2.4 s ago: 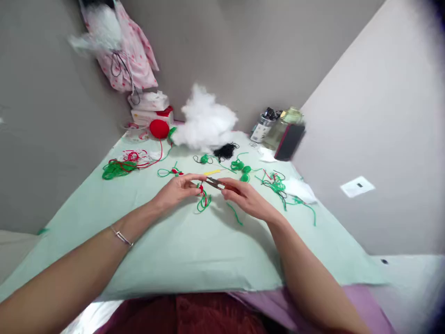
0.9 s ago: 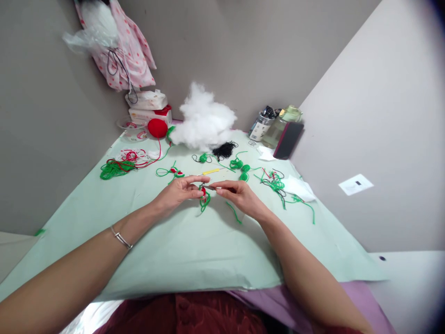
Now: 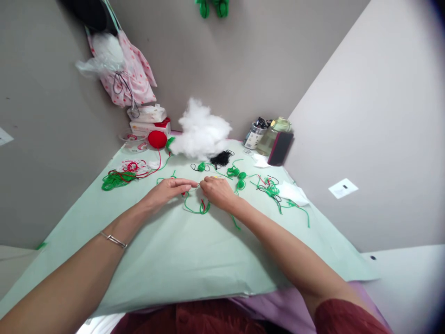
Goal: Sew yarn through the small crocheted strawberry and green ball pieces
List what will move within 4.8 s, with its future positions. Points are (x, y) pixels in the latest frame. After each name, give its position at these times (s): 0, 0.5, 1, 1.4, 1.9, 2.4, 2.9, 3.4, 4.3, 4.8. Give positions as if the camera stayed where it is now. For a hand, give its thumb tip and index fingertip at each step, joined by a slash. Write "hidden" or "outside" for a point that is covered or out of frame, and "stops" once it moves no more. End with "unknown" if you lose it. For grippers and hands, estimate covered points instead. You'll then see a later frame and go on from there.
red-handled thread snips: (230, 202) (240, 205) stops
crocheted strawberry piece with long green tail: (186, 194) (166, 204) stops
black yarn strand: hidden hidden hidden (190, 183) (224, 211) (261, 178) (251, 196) stops
left hand: (193, 187)/(197, 185) (174, 165)/(175, 167) (138, 145)/(138, 158) (187, 175)/(183, 181) (227, 203)/(221, 207) (262, 173)/(260, 172) (267, 180)/(259, 163) (248, 188)/(245, 182) (266, 196)/(265, 197) (244, 207)/(242, 206)
right hand: (208, 188)/(203, 191) (224, 189)/(222, 192) (227, 188)/(224, 192) (224, 192)/(219, 195) (277, 176)/(278, 178) (275, 175)/(280, 177) (279, 170)/(281, 170) (277, 175)/(280, 175) (278, 168)/(282, 169) (281, 192)/(283, 194)

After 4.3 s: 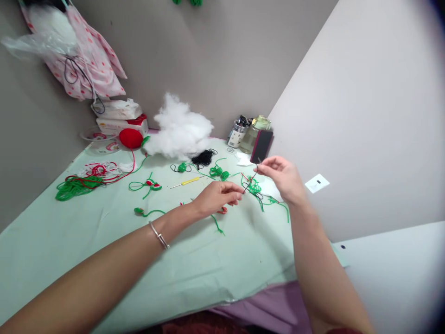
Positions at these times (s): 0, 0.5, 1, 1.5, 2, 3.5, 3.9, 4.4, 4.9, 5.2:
black yarn strand: (230, 198) (230, 198) (230, 198) (230, 198) (230, 198) (190, 188) (200, 194) stops
metal sewing needle: (254, 164) hidden hidden hidden hidden (211, 184) (201, 195) hidden hidden hidden
tangle of green yarn scraps: (254, 186) (255, 187) (257, 186) (256, 186) (245, 198) (250, 189) stops
left hand: (245, 196)/(245, 197) (223, 210)/(222, 208) (213, 203)/(214, 201) (236, 192)/(236, 189) (225, 195)/(226, 193) (190, 187)/(198, 191) (194, 201)/(209, 189) stops
right hand: (257, 167)/(261, 167) (262, 190)/(264, 191) (276, 175)/(279, 175) (272, 175)/(278, 175) (243, 192)/(242, 195) (213, 185)/(212, 187) (203, 199)/(202, 204) stops

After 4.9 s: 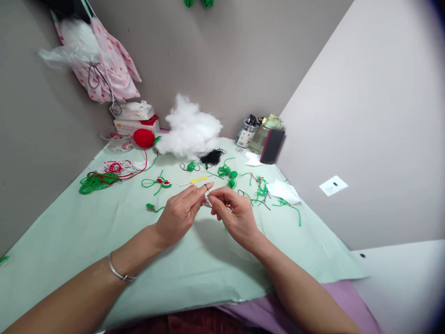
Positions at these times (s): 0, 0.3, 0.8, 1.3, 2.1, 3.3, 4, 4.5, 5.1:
black yarn strand: (207, 190) (207, 191) (208, 191) (212, 194) (207, 190) (200, 200) (197, 193) stops
left hand: (203, 197)/(216, 184) (203, 198)/(216, 185) (203, 199)/(214, 185) (199, 199)/(213, 189) (205, 195)/(208, 193) (202, 188)/(198, 197) (197, 184)/(195, 193) stops
right hand: (209, 199)/(208, 205) (210, 198)/(209, 205) (213, 195)/(212, 202) (214, 195)/(212, 199) (213, 194)/(211, 200) (222, 182)/(216, 175) (225, 191)/(221, 172) (230, 182)/(230, 170) (220, 191)/(215, 177)

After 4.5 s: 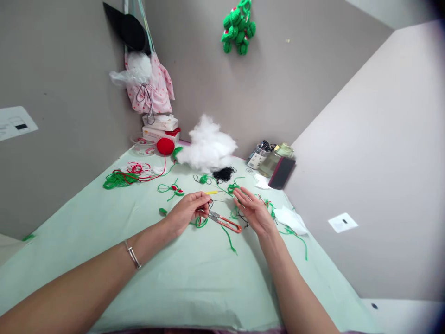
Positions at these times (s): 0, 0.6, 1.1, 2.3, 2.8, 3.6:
black yarn strand: (211, 205) (211, 205) (211, 205) (233, 211) (240, 211) (247, 212)
left hand: (214, 196)/(210, 204) (214, 197)/(209, 205) (214, 197)/(209, 206) (229, 223)/(225, 229) (230, 228)/(227, 236) (228, 245)/(222, 248)
right hand: (242, 199)/(243, 189) (233, 207)/(229, 192) (240, 197)/(241, 193) (248, 193)/(248, 195) (257, 191)/(259, 192) (262, 190)/(264, 190)

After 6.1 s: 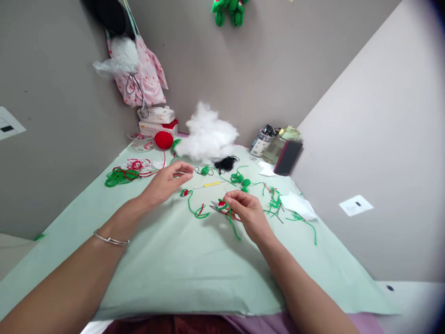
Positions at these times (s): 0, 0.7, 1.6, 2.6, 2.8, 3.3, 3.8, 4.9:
small crocheted strawberry piece: (222, 203) (219, 198) (216, 195) (216, 193) (218, 193) (220, 198) stops
left hand: (195, 178)/(194, 175) (221, 196)/(218, 195) (218, 194)/(214, 193) (206, 183)/(207, 185) (218, 194)/(217, 192) (221, 200)/(220, 201) (219, 198)/(219, 200) (222, 196)/(223, 196)

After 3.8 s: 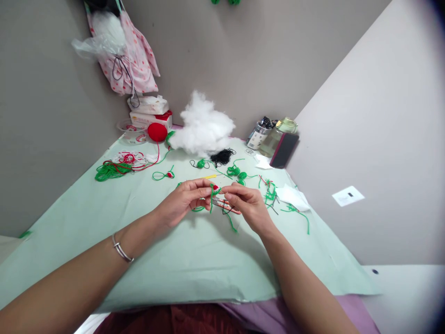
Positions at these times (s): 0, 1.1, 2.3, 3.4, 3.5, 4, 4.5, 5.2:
small crocheted strawberry piece: (215, 189) (218, 189) (216, 198) (216, 202) (215, 202) (216, 203) (216, 205) (205, 184)
black yarn strand: (226, 210) (224, 209) (219, 212) (241, 190) (243, 191) (246, 189) (245, 191) (224, 183)
metal sewing needle: hidden (222, 191) (218, 192) (260, 167) (263, 167) (268, 164) (268, 163) (241, 178)
left hand: (215, 190)/(215, 193) (217, 189)/(219, 188) (217, 202)/(215, 204) (221, 206)/(216, 207) (221, 206)/(216, 207) (222, 208)/(215, 210) (220, 213)/(215, 212) (210, 186)/(204, 186)
right hand: (224, 195)/(219, 195) (222, 192)/(224, 197) (217, 197)/(219, 201) (259, 169)/(263, 176) (262, 169)/(266, 176) (267, 166)/(271, 176) (265, 167)/(271, 178) (243, 183)/(243, 186)

